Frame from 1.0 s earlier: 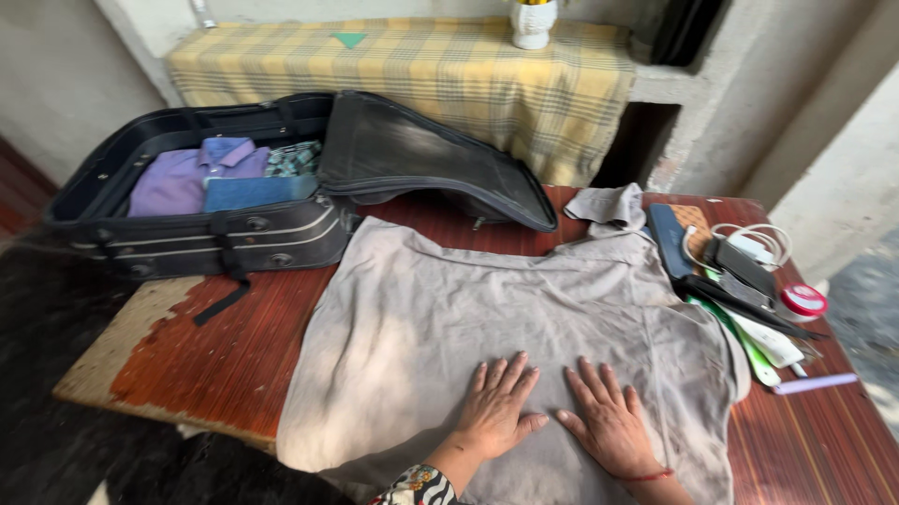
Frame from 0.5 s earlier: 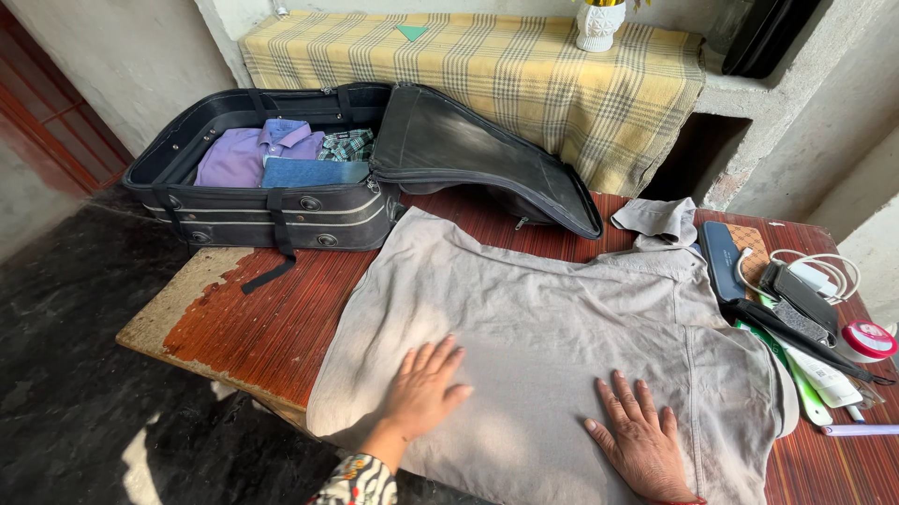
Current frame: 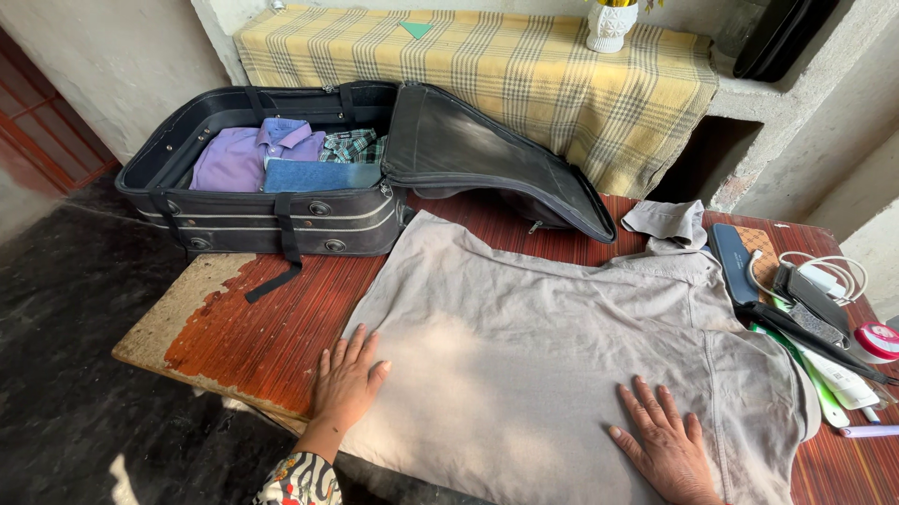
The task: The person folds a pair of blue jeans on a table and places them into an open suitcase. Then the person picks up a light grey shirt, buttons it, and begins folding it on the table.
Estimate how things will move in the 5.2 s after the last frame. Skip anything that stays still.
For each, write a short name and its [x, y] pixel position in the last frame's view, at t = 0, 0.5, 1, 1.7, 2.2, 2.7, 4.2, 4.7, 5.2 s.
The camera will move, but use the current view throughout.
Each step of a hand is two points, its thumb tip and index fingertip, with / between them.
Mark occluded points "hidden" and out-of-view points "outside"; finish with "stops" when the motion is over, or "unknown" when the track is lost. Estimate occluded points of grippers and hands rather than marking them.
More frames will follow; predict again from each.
light grey shirt: [562, 370] [562, 370] [562, 370] [562, 370] [549, 367] [547, 350] [557, 346] [551, 356] [551, 356]
left hand: [389, 364]/[374, 332] [402, 337]/[395, 308] [385, 326]/[378, 295] [439, 287]/[434, 262] [450, 230]/[449, 221] [467, 243]/[471, 218] [541, 293]/[540, 271] [531, 294]/[527, 270] [546, 335]/[540, 306]
right hand: [612, 432]/[625, 390] [555, 413]/[571, 376] [563, 397]/[576, 360] [670, 330]/[680, 311] [686, 281]/[691, 282] [655, 276]/[655, 260] [581, 314]/[585, 284] [627, 325]/[646, 298] [547, 344]/[572, 312]

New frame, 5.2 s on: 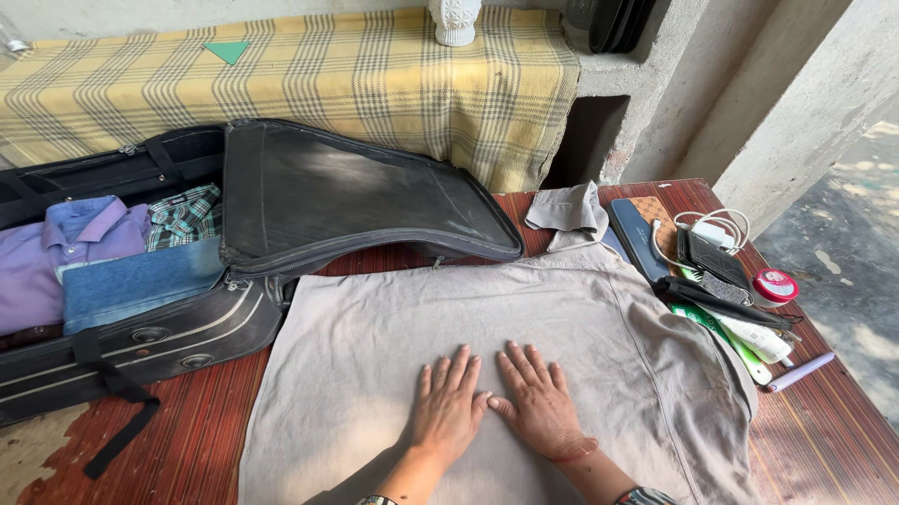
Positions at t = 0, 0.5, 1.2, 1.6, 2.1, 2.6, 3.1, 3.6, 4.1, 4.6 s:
left hand: [487, 392]/[472, 355] [385, 400]/[359, 366] [432, 495]/[404, 440] [365, 490]/[334, 442] outside/[414, 466] outside/[441, 474] outside/[427, 503] outside outside outside
right hand: [491, 400]/[507, 351] [550, 393]/[575, 350] outside/[459, 437] [561, 487]/[587, 433] outside/[551, 448] [684, 504]/[713, 457] outside/[703, 472] outside/[697, 471] outside outside

